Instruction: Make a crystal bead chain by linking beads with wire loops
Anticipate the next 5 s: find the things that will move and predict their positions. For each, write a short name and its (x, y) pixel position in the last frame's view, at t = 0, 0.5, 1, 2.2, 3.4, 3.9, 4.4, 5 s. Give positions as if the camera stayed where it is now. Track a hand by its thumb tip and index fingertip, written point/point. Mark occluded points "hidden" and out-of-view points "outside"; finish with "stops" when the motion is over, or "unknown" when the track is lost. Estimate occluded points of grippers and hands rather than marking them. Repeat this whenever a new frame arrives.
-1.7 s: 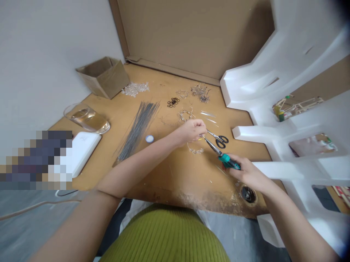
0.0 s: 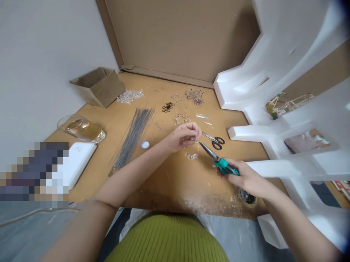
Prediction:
green-handled needle-nose pliers: (220, 162) (226, 154) (227, 150) (223, 138) (232, 156) (226, 156) (224, 159) (222, 164)
crystal bead and wire chain: (191, 153) (195, 151) (194, 155) (200, 163) (197, 159) (196, 165) (201, 159) (200, 163)
left hand: (197, 133)/(195, 136) (202, 134)/(200, 140) (204, 136)/(201, 141) (209, 150)/(207, 151) (204, 145)/(201, 145) (205, 149)/(204, 151) (205, 142)/(202, 143) (205, 143)/(202, 142)
right hand: (226, 176)/(219, 173) (232, 168)/(224, 158) (237, 160)/(232, 147) (209, 152)/(211, 145) (241, 161)/(237, 151) (235, 161)/(232, 151) unknown

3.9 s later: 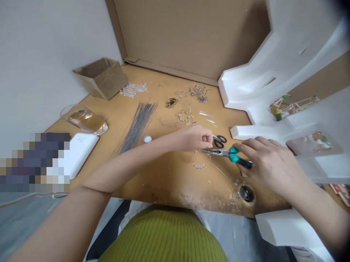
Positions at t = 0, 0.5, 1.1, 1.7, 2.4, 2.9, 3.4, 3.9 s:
green-handled needle-nose pliers: (230, 154) (228, 157) (225, 162) (227, 162) (226, 159) (225, 158) (225, 161) (227, 163)
crystal bead and wire chain: (199, 161) (205, 156) (204, 160) (205, 161) (205, 157) (204, 158) (203, 159) (206, 161)
left hand: (209, 146)/(208, 148) (210, 139)/(207, 140) (210, 140)/(207, 138) (212, 141)/(208, 140) (211, 139)/(208, 138) (210, 139)/(207, 139) (210, 140)/(207, 141) (211, 144)/(209, 146)

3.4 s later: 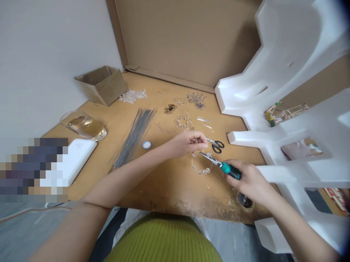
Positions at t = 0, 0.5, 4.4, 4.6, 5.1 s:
green-handled needle-nose pliers: (223, 166) (225, 169) (227, 165) (215, 166) (201, 161)
crystal bead and wire chain: (202, 164) (204, 167) (192, 168) (191, 153) (194, 151)
left hand: (208, 146)/(205, 147) (209, 150)/(207, 152) (206, 151)/(203, 155) (199, 139)/(196, 140) (202, 137)/(198, 138)
right hand: (228, 174)/(221, 167) (229, 176)/(226, 173) (237, 172)/(229, 164) (218, 170)/(219, 166) (201, 164)/(203, 155)

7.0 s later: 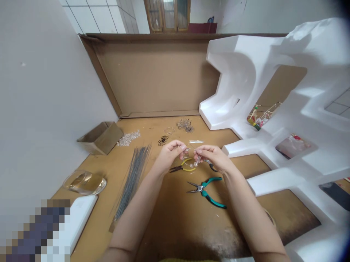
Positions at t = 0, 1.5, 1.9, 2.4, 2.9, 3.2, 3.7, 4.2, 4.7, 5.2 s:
green-handled needle-nose pliers: (205, 190) (205, 190) (205, 190) (205, 190) (203, 190) (204, 188) (214, 170) stops
crystal bead and wire chain: (191, 160) (190, 163) (189, 163) (186, 165) (176, 162) (172, 165) (180, 169) stops
left hand: (187, 146)/(185, 149) (189, 150)/(189, 153) (188, 149)/(188, 152) (185, 148)/(186, 149) (177, 143)/(178, 147) (177, 145)/(177, 149) (185, 149)/(184, 152) stops
right hand: (197, 151)/(194, 155) (194, 156)/(190, 156) (194, 157)/(190, 156) (194, 158)/(191, 155) (211, 204)/(202, 182) (211, 193)/(208, 188) (223, 180)/(216, 179) (220, 182)/(213, 180) (219, 182)/(211, 182) (219, 182)/(215, 183)

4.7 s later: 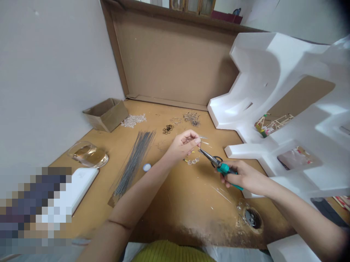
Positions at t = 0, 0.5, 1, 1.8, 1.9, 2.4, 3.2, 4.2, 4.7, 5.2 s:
green-handled needle-nose pliers: (221, 167) (221, 167) (221, 167) (224, 167) (226, 167) (228, 161) (223, 168) (222, 167) (224, 166) (226, 168)
crystal bead and wire chain: (192, 158) (193, 158) (194, 159) (195, 159) (194, 156) (185, 153) (193, 160) (195, 160) (197, 160) (189, 159)
left hand: (202, 139)/(198, 142) (203, 140)/(199, 143) (203, 140)/(200, 143) (204, 143)/(201, 145) (200, 139)/(197, 141) (192, 134)/(190, 138) (201, 142)/(199, 143) (203, 141)/(201, 144) (201, 140)/(199, 142) (197, 137)/(192, 141)
right hand: (226, 178)/(218, 176) (226, 178)/(222, 179) (226, 179)/(222, 180) (230, 178)/(225, 177) (231, 178)/(226, 175) (225, 170)/(223, 169) (225, 178)/(223, 181) (225, 175)/(223, 176) (219, 172)/(223, 175) (220, 175)/(227, 181)

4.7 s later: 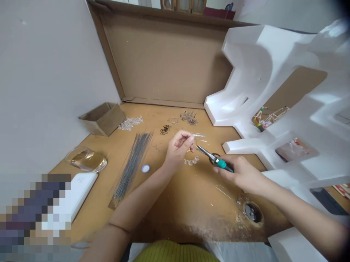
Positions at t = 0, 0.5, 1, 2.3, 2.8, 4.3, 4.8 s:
crystal bead and wire chain: (191, 158) (182, 157) (190, 159) stops
right hand: (215, 168)/(219, 171) (214, 171)/(222, 176) (216, 171)/(221, 175) (215, 173)/(223, 180) (214, 171)/(218, 174) (219, 173)/(221, 177) (219, 173)/(222, 178)

